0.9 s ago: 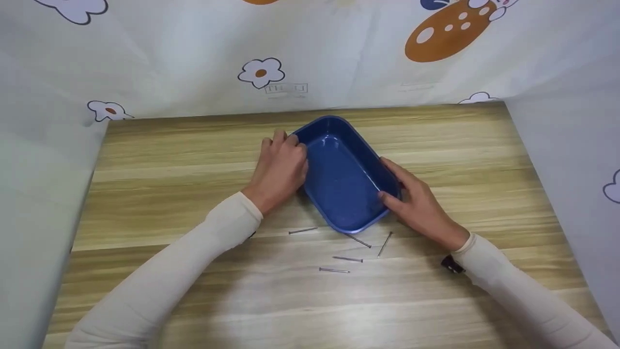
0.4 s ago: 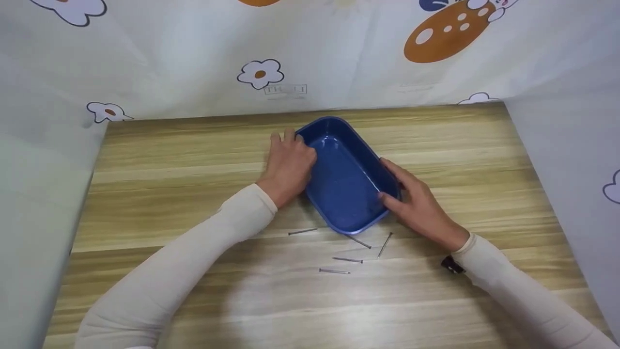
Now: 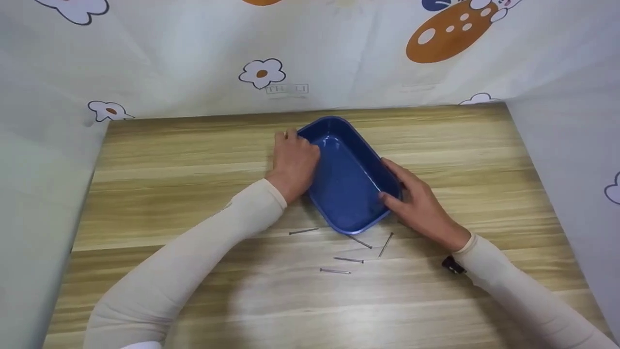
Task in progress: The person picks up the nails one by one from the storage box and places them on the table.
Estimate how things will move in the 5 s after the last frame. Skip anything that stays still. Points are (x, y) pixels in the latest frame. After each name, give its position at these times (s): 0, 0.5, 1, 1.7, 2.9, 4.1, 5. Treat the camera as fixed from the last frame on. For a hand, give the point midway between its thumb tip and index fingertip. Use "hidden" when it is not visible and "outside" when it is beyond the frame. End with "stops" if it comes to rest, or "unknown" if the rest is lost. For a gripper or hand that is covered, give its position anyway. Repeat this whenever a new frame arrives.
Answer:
thin metal nail: hidden hidden hidden hidden (320, 156) (296, 202) (285, 214)
left hand: (302, 161) (303, 163) (308, 168) (310, 169) (302, 168) (284, 212) (273, 224)

